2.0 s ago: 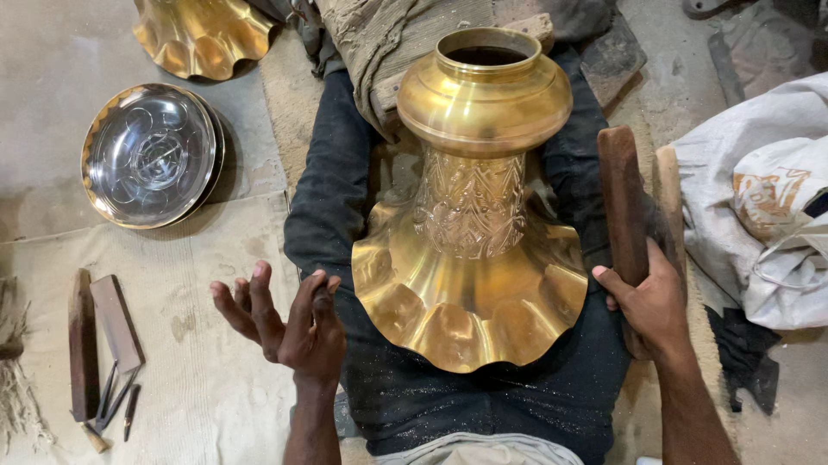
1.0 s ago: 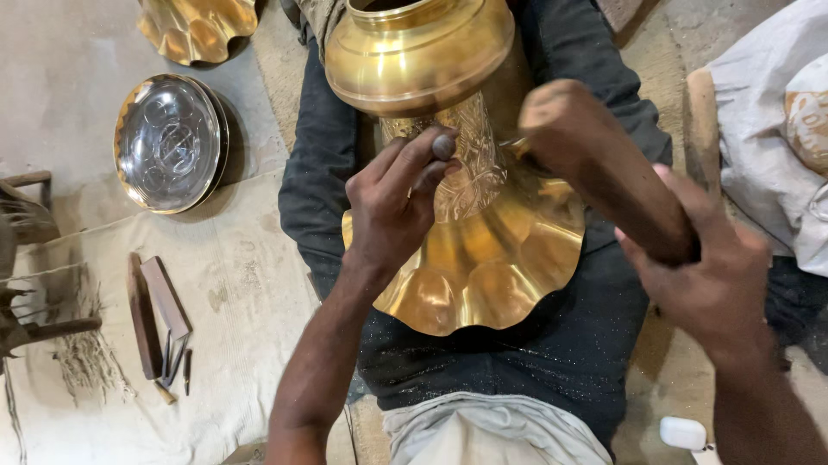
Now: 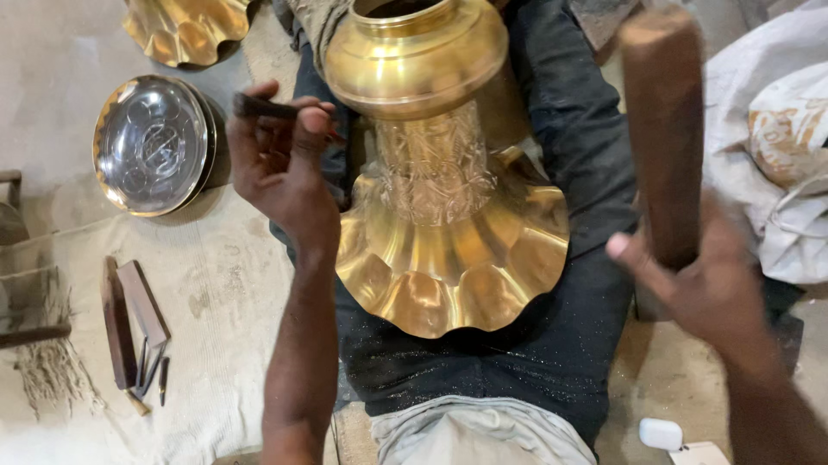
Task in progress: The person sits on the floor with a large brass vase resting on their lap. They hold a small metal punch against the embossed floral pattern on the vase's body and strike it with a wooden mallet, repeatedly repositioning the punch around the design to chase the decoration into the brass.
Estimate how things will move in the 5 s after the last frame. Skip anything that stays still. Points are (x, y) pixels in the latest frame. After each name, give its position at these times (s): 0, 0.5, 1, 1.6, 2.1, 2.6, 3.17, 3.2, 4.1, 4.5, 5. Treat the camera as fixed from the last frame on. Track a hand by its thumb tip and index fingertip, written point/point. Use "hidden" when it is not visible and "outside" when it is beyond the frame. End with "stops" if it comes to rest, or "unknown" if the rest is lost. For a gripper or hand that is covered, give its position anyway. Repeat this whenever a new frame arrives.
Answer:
wooden mallet stick: (666, 155) (610, 249) (615, 230) (642, 261) (627, 246) (633, 243) (610, 247) (610, 245) (647, 224) stops
small metal punch: (278, 111) (310, 81) (320, 90) (288, 55) (303, 41) (317, 43) (290, 60) (283, 64) (255, 177) (265, 178) (264, 178)
left hand: (314, 116)/(280, 88) (314, 99)/(331, 81) (371, 102)/(316, 60) (285, 41)/(336, 30) (295, 17)/(348, 10) (305, 11)/(362, 12) (283, 27)/(334, 36) (287, 31)/(321, 41) (296, 170)/(263, 179) (298, 175)/(268, 183) (299, 180)/(270, 187)
right hand: (609, 246)/(647, 214) (562, 286)/(575, 259) (571, 267)/(583, 239) (549, 326)/(562, 290) (535, 284)/(523, 292) (547, 307)/(538, 288) (547, 321)/(562, 294) (549, 319)/(565, 292) (599, 264)/(617, 247) stops

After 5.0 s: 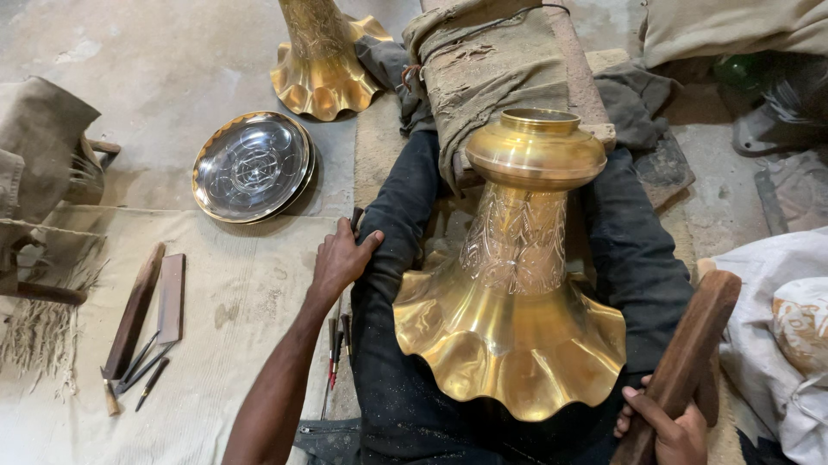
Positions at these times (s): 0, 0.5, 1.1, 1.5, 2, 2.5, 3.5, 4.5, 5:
wooden mallet stick: (677, 366) (678, 368) (721, 330) (732, 302) (701, 244) (642, 218) (588, 208) (670, 179) (710, 172)
small metal punch: (356, 221) (350, 214) (441, 199) (510, 200) (540, 219) (530, 213) (533, 223) (542, 227) (541, 225)
left hand: (386, 232)/(354, 230) (376, 234)/(349, 227) (446, 217)/(450, 203) (522, 234)/(523, 202) (537, 240)/(555, 212) (534, 235)/(542, 211) (540, 239)/(553, 218) (541, 248)/(544, 224) (543, 241)/(555, 217)
right hand: (629, 392)/(645, 382) (633, 393)/(646, 378) (656, 395)/(703, 353) (655, 367)/(687, 361) (663, 310)/(714, 291) (653, 271)/(692, 255) (656, 232)/(669, 218) (654, 238)/(663, 219) (657, 236)/(675, 215)

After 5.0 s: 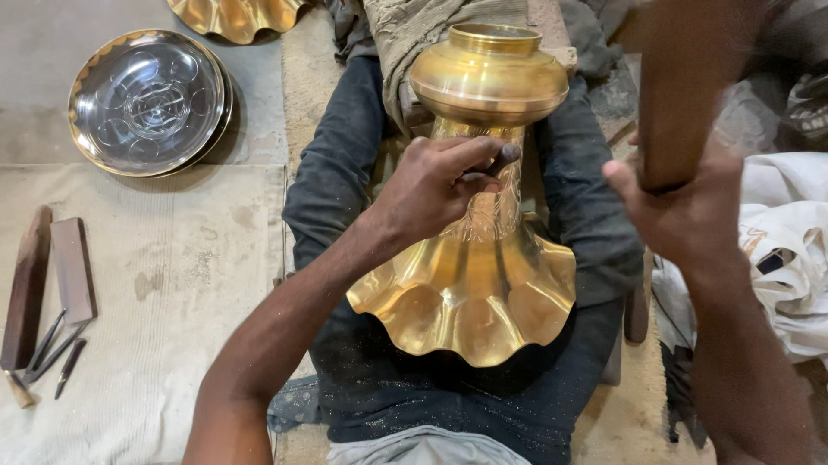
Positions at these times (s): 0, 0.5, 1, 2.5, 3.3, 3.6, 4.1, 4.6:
wooden mallet stick: (679, 90) (664, 90) (657, 86) (644, 79) (543, 127) (548, 115) (552, 103) (587, 93)
small metal punch: (499, 160) (497, 153) (494, 149) (479, 152) (471, 154) (472, 146) (471, 148) (490, 144)
left hand: (501, 179)/(514, 150) (499, 176)/(504, 151) (496, 169)/(498, 144) (473, 165)/(486, 137) (476, 164)/(473, 140) (474, 164)/(474, 139) (475, 170)/(475, 145) (476, 164)/(494, 125)
right hand: (619, 165)/(638, 141) (620, 161)/(639, 158) (617, 151)/(642, 123) (629, 143)/(647, 111) (632, 144)/(644, 109) (637, 143)/(639, 106) (629, 146)/(632, 113) (635, 140)/(655, 125)

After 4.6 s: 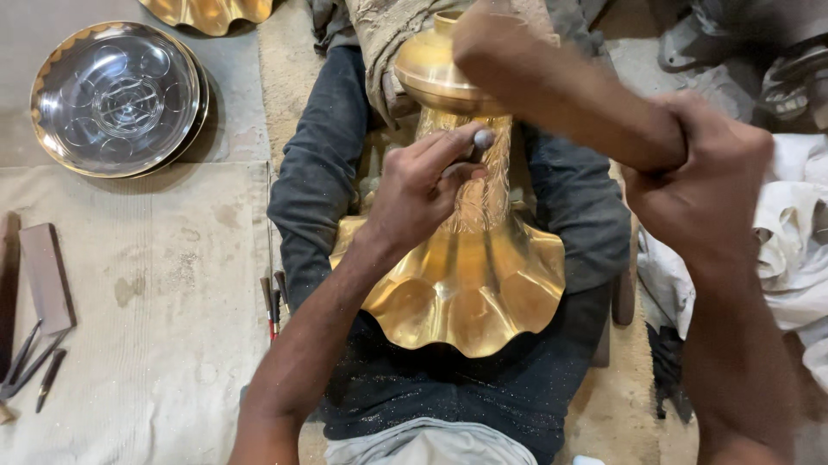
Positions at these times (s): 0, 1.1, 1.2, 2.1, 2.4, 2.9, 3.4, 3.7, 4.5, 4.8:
wooden mallet stick: (573, 93) (535, 119) (529, 122) (525, 131) (569, 165) (613, 300) (598, 282) (597, 279) (594, 273) (588, 279)
small metal punch: (479, 145) (464, 146) (462, 144) (448, 158) (395, 161) (320, 267) (364, 286) (376, 282) (351, 102) (371, 102)
left hand: (465, 164)/(482, 126) (453, 157)/(470, 133) (460, 158)/(465, 137) (451, 165)/(451, 151) (410, 148)/(397, 129) (348, 271)/(325, 248) (389, 288)/(366, 266) (398, 283)/(379, 263) (404, 110)/(367, 106) (431, 117)/(383, 86)
right hand: (620, 140)/(639, 125) (618, 157)/(618, 130) (626, 157)/(632, 147) (624, 154)/(630, 113) (629, 214)/(648, 187) (562, 331)/(559, 297) (574, 304)/(573, 257) (573, 299)/(567, 250) (565, 294)/(550, 256) (561, 294)/(546, 278)

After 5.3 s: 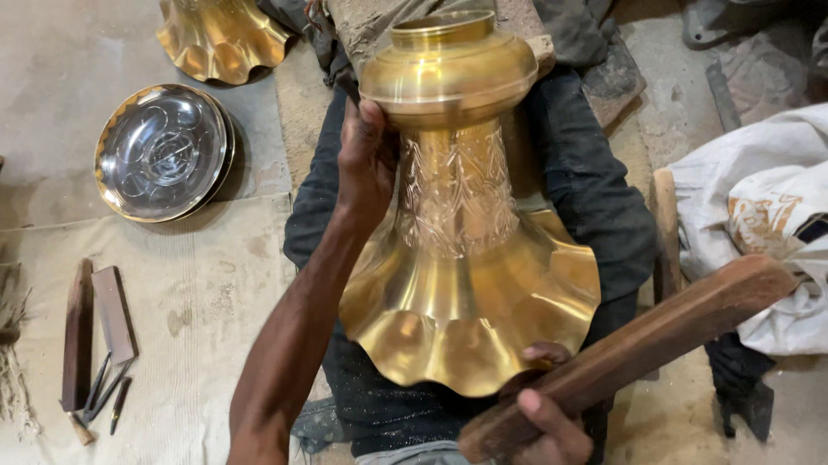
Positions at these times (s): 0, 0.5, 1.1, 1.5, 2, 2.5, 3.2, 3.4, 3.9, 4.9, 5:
wooden mallet stick: (627, 355) (596, 364) (599, 350) (691, 274) (632, 181) (577, 180) (555, 175) (619, 156) (629, 159) (565, 174) (664, 144)
small metal punch: (352, 94) (369, 91) (292, 146) (416, 188) (507, 207) (482, 182) (509, 213) (512, 212) (506, 211) stops
left hand: (362, 108)/(390, 97) (375, 87)/(409, 80) (345, 154)/(314, 153) (422, 221)/(428, 199) (497, 222)/(523, 193) (488, 212)/(493, 193) (491, 222)/(520, 198) (495, 226)/(522, 200) (488, 224)/(515, 202) (491, 224)/(513, 198) (488, 224)/(504, 202)
right hand: (532, 391)/(532, 350) (502, 401)/(506, 363) (531, 395)/(533, 356) (625, 337)/(666, 328) (613, 247)/(659, 231) (586, 240)/(620, 219) (583, 230)/(610, 205) (586, 226)/(614, 200) (601, 231)/(618, 207) (601, 221)/(620, 202) (594, 222)/(621, 199)

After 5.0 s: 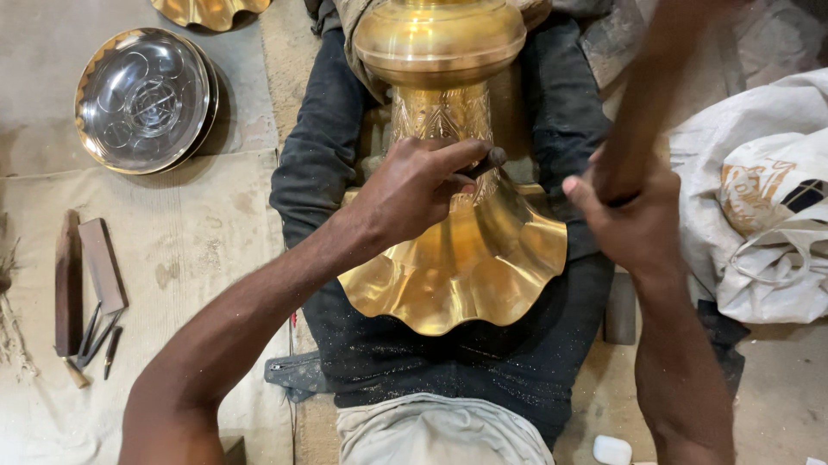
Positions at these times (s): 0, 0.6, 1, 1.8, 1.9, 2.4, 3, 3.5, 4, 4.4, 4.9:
wooden mallet stick: (653, 97) (562, 131) (683, 92) (697, 91) (536, 144) (532, 141) (539, 130) (576, 104) (530, 126) (647, 95) (658, 94)
small metal punch: (484, 164) (484, 164) (485, 160) (482, 159) (474, 165) (469, 167) (472, 159) stops
left hand: (468, 179)/(485, 157) (472, 182)/(492, 156) (474, 178)/(494, 147) (470, 177)/(495, 147) (470, 174)/(496, 149) (462, 170)/(477, 155) (463, 173)/(480, 145) (464, 175)/(480, 151) (461, 170)/(472, 147) (457, 172)/(470, 152) (462, 170)/(475, 144)
right hand: (577, 180)/(605, 156) (582, 187)/(600, 164) (580, 180)/(607, 158) (585, 176)/(612, 167) (594, 176)/(606, 154) (600, 183)/(615, 163) (598, 164)/(606, 156) (581, 176)/(603, 151) (586, 160)/(599, 138) (590, 168)/(607, 159) (585, 166)/(604, 158)

